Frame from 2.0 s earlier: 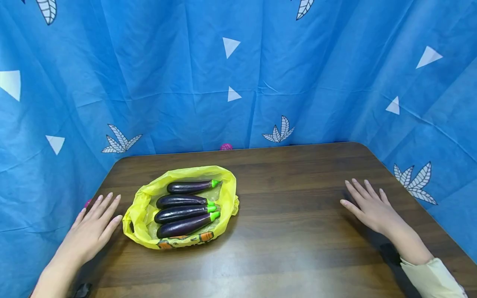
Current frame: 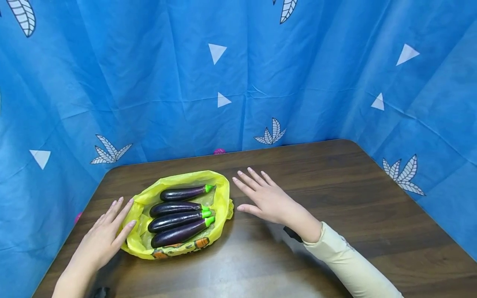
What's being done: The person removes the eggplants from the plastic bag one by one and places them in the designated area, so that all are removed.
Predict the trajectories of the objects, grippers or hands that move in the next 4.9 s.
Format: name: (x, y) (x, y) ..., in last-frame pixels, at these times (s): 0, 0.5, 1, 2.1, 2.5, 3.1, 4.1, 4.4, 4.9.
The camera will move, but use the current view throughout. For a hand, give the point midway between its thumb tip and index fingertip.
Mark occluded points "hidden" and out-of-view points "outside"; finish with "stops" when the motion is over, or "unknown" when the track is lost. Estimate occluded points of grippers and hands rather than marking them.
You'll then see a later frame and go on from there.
left hand: (130, 212) (133, 213) (134, 215) (133, 220) (129, 219) stops
right hand: (234, 195) (213, 203) (193, 213) (188, 227) (190, 228) (193, 231) (191, 234) stops

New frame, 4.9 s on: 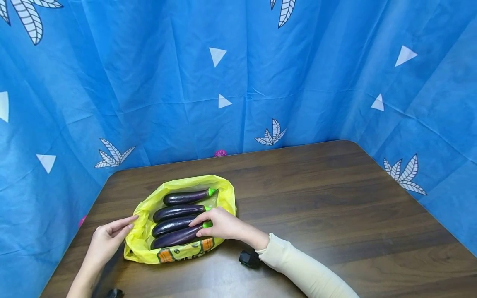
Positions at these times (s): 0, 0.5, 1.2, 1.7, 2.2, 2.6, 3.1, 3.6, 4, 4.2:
purple eggplant with green stem: (180, 237) (179, 234) (181, 231) (186, 228) (195, 220) (203, 216) (213, 208) (227, 198) (240, 188) (247, 184)
right hand: (191, 233) (189, 230) (193, 227) (198, 224) (208, 218) (216, 214) (225, 206) (239, 197) (252, 189) (259, 185)

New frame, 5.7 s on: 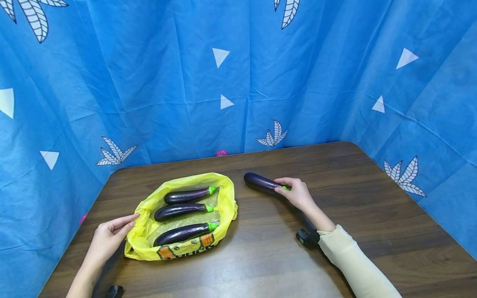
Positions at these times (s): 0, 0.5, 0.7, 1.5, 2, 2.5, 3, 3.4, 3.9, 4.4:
right hand: (275, 186) (274, 190) (273, 192) (273, 190) (275, 185) (263, 183) (223, 191) (203, 202) (192, 212) (190, 219)

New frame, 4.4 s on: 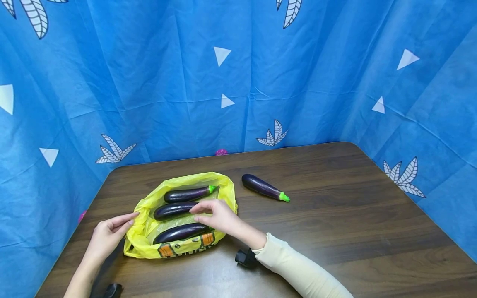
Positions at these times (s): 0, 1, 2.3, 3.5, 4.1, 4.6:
purple eggplant with green stem: (183, 231) (184, 231) (184, 230) (187, 226) (186, 223) (186, 220)
right hand: (190, 218) (191, 228) (192, 227) (194, 219) (195, 212) (196, 209)

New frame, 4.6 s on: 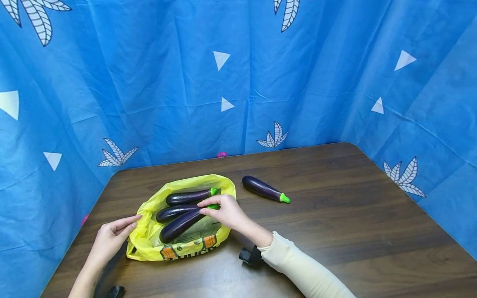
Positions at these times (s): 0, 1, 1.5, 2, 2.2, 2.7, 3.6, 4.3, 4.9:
purple eggplant with green stem: (187, 222) (197, 207) (203, 202) (213, 191) (218, 187) (231, 180) (255, 171) (268, 170) (272, 174)
right hand: (197, 211) (209, 198) (216, 194) (229, 186) (233, 182) (248, 176) (273, 170) (285, 171) (289, 176)

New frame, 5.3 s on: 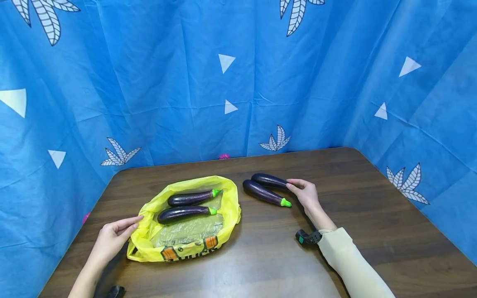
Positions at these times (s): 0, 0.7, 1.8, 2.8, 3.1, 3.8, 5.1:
right hand: (288, 183) (286, 186) (288, 177) (269, 166) (257, 165) (221, 179) (202, 201)

